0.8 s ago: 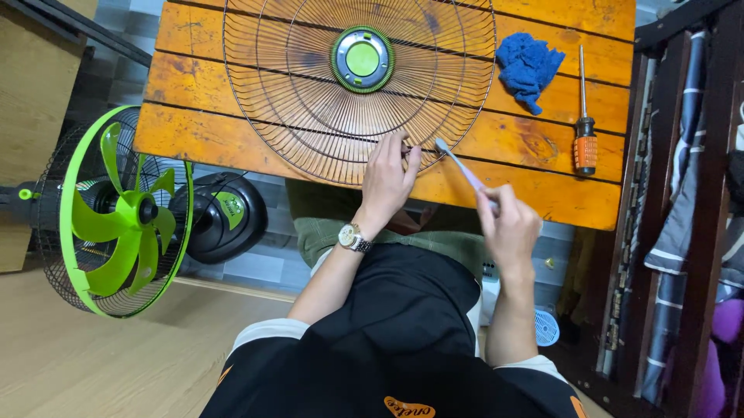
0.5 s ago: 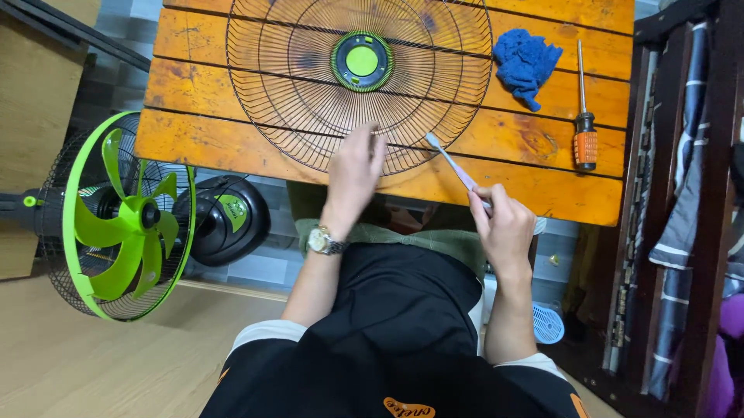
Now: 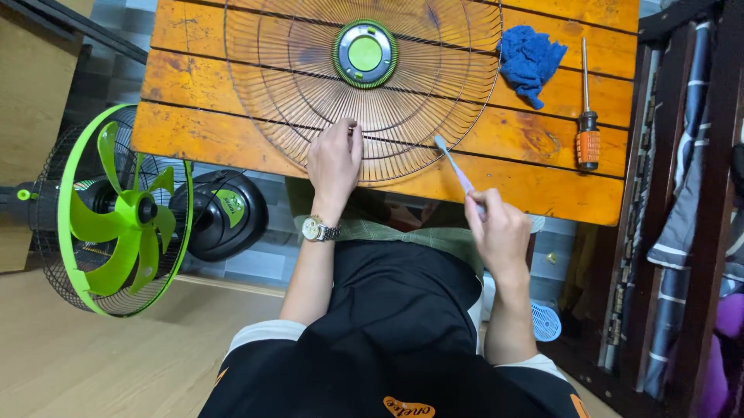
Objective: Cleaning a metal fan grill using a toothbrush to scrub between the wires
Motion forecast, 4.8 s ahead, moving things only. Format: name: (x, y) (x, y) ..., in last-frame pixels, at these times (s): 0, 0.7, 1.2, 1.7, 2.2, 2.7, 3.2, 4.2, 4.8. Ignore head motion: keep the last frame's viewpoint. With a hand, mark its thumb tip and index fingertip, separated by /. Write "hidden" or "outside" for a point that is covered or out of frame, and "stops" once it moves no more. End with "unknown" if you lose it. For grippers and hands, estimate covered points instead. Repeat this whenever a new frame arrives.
round wire fan grill with green hub: (364, 55) (363, 55) (364, 55) (363, 53) (361, 54) (353, 55) (348, 57) (355, 58) (379, 59)
lilac toothbrush: (463, 178) (468, 178) (404, 194) (399, 196) (459, 182) (417, 200) (448, 170) (440, 192) (438, 196)
left hand: (360, 128)/(355, 124) (357, 130)/(355, 127) (358, 130)/(356, 128) (360, 130)/(358, 129) (361, 131)/(358, 130) (385, 140)/(383, 137) (399, 143)/(396, 137) (398, 145)/(394, 138) (416, 147)/(411, 138)
right hand: (466, 202)/(472, 203) (479, 197)/(484, 197) (424, 213)/(428, 212) (415, 216)/(422, 216) (471, 204)/(475, 205) (429, 218)/(436, 218) (459, 196)/(464, 197) (451, 211)/(458, 210) (445, 216)/(453, 215)

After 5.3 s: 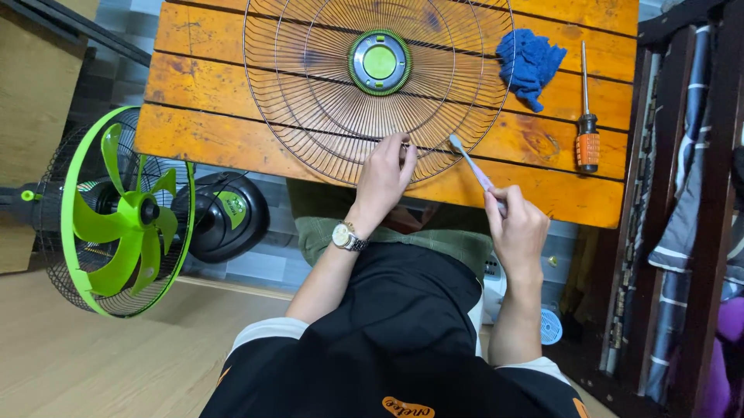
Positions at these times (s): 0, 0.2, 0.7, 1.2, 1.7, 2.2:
lilac toothbrush: (478, 173) (479, 171) (457, 183) (443, 192) (403, 203) (463, 171)
left hand: (415, 150)/(411, 139) (410, 150)/(410, 137) (370, 137)/(366, 132) (367, 137)/(363, 135) (370, 138)/(367, 137) (387, 146)/(383, 142)
right hand: (486, 195)/(494, 197) (487, 193)/(496, 196) (467, 205)/(473, 207) (463, 209)/(468, 210) (419, 227)/(425, 231) (472, 198)/(477, 200)

